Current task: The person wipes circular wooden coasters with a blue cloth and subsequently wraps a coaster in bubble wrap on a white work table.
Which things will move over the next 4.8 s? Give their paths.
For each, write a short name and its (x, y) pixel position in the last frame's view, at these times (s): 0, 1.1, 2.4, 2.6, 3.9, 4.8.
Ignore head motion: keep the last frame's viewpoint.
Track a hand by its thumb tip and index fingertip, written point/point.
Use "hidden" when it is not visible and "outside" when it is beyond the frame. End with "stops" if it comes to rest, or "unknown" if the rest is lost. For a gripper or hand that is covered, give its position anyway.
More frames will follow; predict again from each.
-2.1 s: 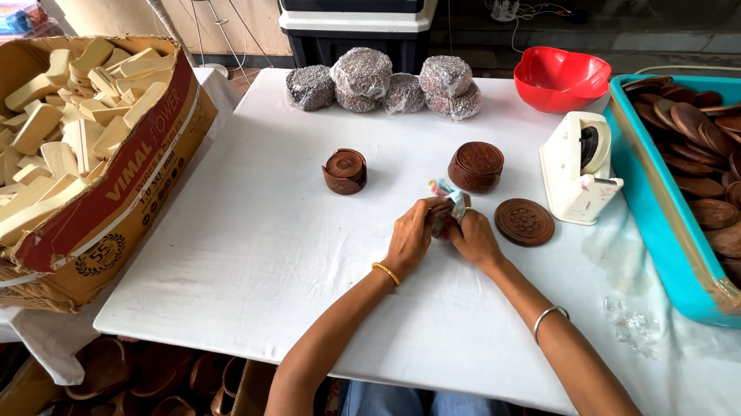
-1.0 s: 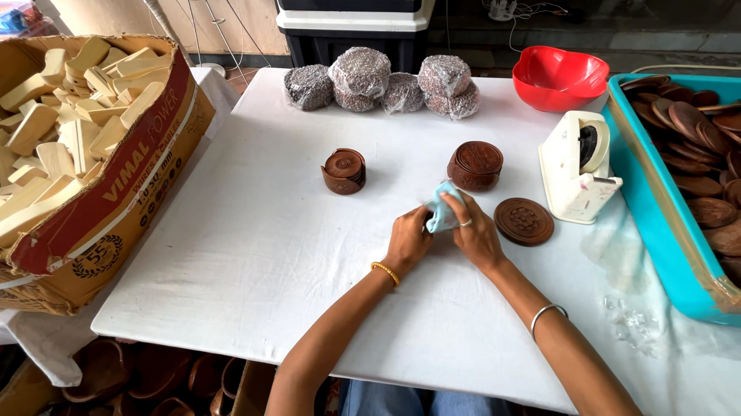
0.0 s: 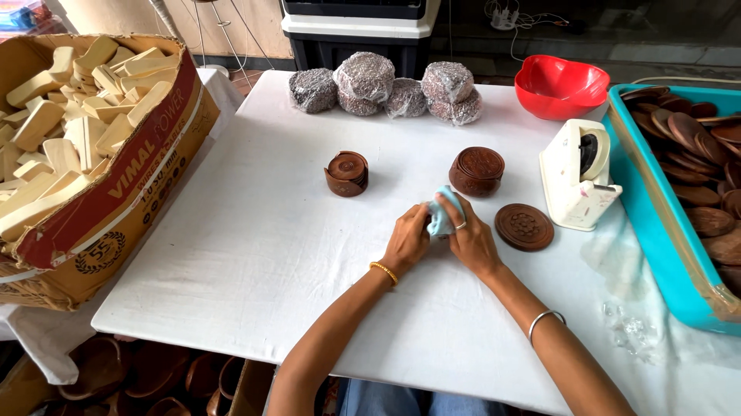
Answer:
light blue patterned cloth: (443, 213) (425, 209) (423, 220) (438, 212) (438, 221) (433, 220)
round dark wooden coaster: hidden (415, 229) (424, 219) (413, 214) hidden (424, 235)
left hand: (425, 222)/(433, 202) (399, 195)/(415, 189) (396, 191)/(424, 191) (387, 189)/(410, 185) (393, 194)/(426, 189) (413, 200)/(440, 195)
right hand: (447, 222)/(442, 194) (425, 244)/(417, 223) (425, 234)/(415, 209) (442, 207)/(437, 193) (436, 222)/(437, 199) (444, 227)/(433, 206)

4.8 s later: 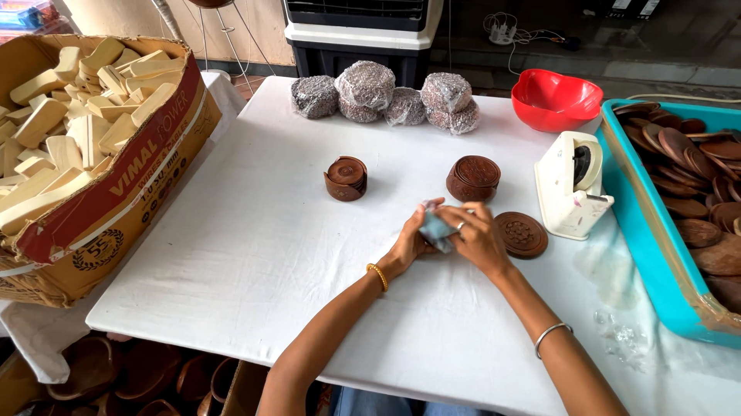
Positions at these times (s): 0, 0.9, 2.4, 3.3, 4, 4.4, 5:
light blue patterned cloth: (435, 226) (439, 222) (447, 224) (458, 214) (465, 208) (417, 243) (407, 240)
round dark wooden coaster: (426, 242) (435, 242) (437, 238) (447, 232) (435, 231) (427, 230) (416, 230)
left hand: (416, 206)/(443, 202) (424, 212)/(438, 213) (432, 213)/(448, 215) (427, 208)/(458, 216) (439, 214)/(435, 217) (406, 205)/(422, 214) (398, 204)/(436, 202)
right hand: (446, 233)/(435, 213) (445, 227)/(437, 205) (450, 223)/(438, 208) (463, 220)/(458, 196) (463, 211)/(463, 197) (422, 252)/(423, 221) (425, 246)/(412, 224)

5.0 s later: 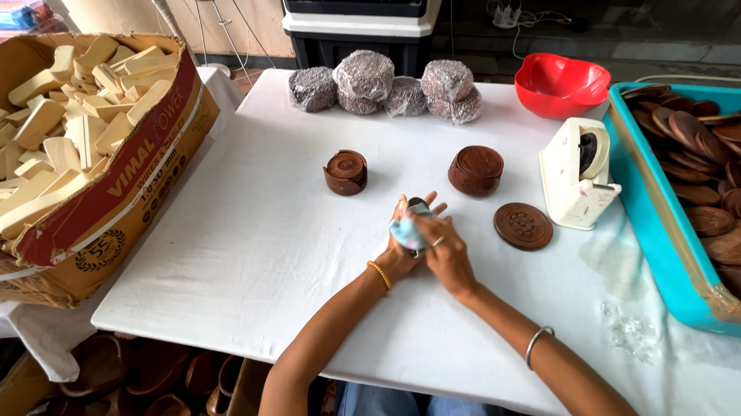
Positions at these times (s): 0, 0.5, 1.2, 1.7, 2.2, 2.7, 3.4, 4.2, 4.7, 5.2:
light blue patterned cloth: (408, 232) (412, 221) (422, 218) (424, 234) (478, 219) (483, 217) (443, 232) (410, 253) (454, 221) (445, 225)
round dark wooden coaster: (417, 222) (401, 213) (412, 225) (430, 234) (447, 243) (445, 245) (435, 251) (440, 247) (443, 244) (436, 240)
left hand: (398, 197)/(436, 194) (384, 194)/(421, 182) (416, 204)/(442, 188) (422, 200)/(459, 195) (436, 212)/(466, 229) (428, 208)/(455, 236) (412, 218)/(454, 214) (415, 201)/(457, 191) (429, 211)/(467, 216) (430, 209)/(460, 216)
right hand: (426, 238)/(411, 216) (412, 251)/(406, 221) (430, 227)/(415, 211) (418, 253)/(408, 219) (483, 200)/(473, 206) (480, 204)/(480, 200) (435, 232)/(430, 215) (399, 261)/(388, 235) (449, 215)/(446, 196) (431, 235)/(441, 196)

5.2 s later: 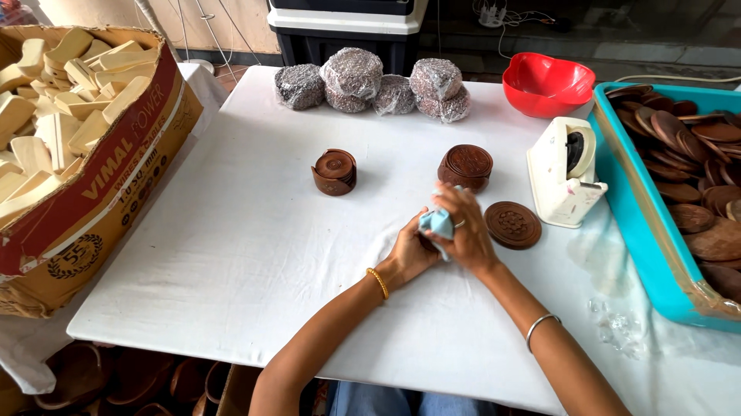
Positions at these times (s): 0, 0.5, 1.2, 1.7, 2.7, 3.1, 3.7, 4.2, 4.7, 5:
light blue patterned cloth: (437, 224) (415, 226) (427, 209) (422, 202) (437, 196) (441, 200) (443, 219) (434, 210) stops
round dark wooden coaster: (427, 239) (430, 207) (421, 227) (413, 222) (429, 211) (428, 222) (431, 218) (421, 221) (431, 216) (427, 221)
left hand: (422, 208)/(450, 214) (404, 191)/(438, 188) (419, 198)/(433, 199) (394, 198)/(409, 190) (438, 229)/(441, 208) (426, 229)/(433, 217) (429, 225)/(442, 206) (420, 224)/(425, 205) (430, 216)/(436, 201) (425, 222)/(429, 211)
right hand: (423, 234)/(432, 195) (423, 245)/(402, 234) (434, 221)/(432, 187) (414, 233)/(413, 207) (444, 206)/(439, 183) (440, 214)/(430, 193) (447, 214)/(447, 187) (437, 228)/(434, 198) (443, 219)/(445, 188) (444, 223)/(442, 197)

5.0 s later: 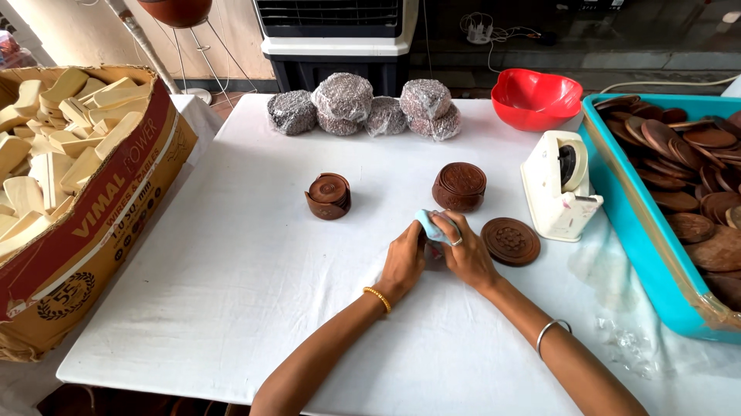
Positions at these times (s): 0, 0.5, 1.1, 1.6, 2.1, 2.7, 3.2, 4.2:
light blue patterned cloth: (432, 229) (437, 227) (427, 239) (427, 236) (519, 172) (501, 181) (520, 185) (520, 185)
round dark wooden coaster: (423, 238) (429, 237) (333, 187) (333, 185) (330, 187) (363, 207) (407, 220) (399, 217)
wooden holder with stacked coasters: (329, 196) (329, 196) (329, 196) (329, 196) (331, 195) (364, 215) (409, 226) (403, 227)
left hand: (421, 239)/(425, 228) (430, 238)/(432, 226) (330, 201)/(336, 183) (341, 202)/(337, 182) (340, 201)/(306, 175) (364, 229)/(349, 193) (414, 241)/(394, 202) (405, 240)/(383, 212)
right hand: (440, 239)/(437, 214) (442, 240)/(445, 206) (429, 240)/(432, 215) (428, 240)/(432, 214) (515, 189)/(516, 171) (506, 185)/(509, 173) (565, 177)/(570, 158) outside

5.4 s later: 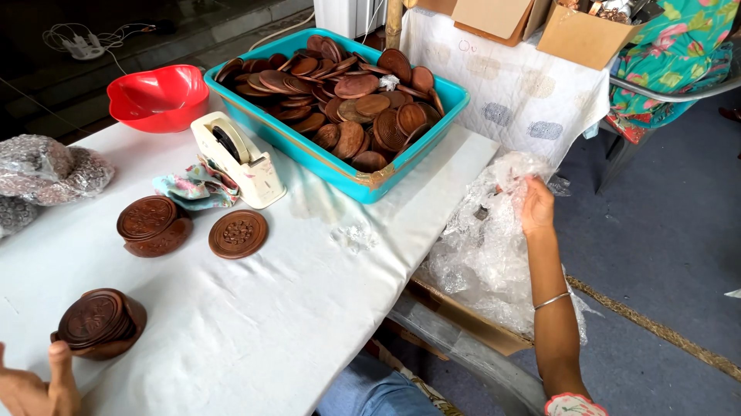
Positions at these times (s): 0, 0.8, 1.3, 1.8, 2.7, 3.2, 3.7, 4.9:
crumpled bubble wrap piece: (504, 214) (521, 191) (543, 172) (523, 219) (513, 269) hidden hidden hidden
clear bubble wrap sheet: hidden hidden (450, 261) (450, 261) (450, 261) (470, 226) (485, 210) (137, 306)
left hand: (68, 357)/(12, 366) (65, 336)/outside (47, 365)/(35, 385) (29, 372)/(35, 398) (47, 359)/(40, 387) (48, 358)/(41, 388) (43, 338)/outside (91, 310)/(93, 303)
right hand: (530, 177)/(523, 164) (529, 163)/(552, 155) (608, 174)/(590, 153) (534, 177)/(543, 159) (463, 220)/(461, 221) (479, 218)/(473, 202) (487, 209)/(494, 171) (76, 314)/(109, 254)

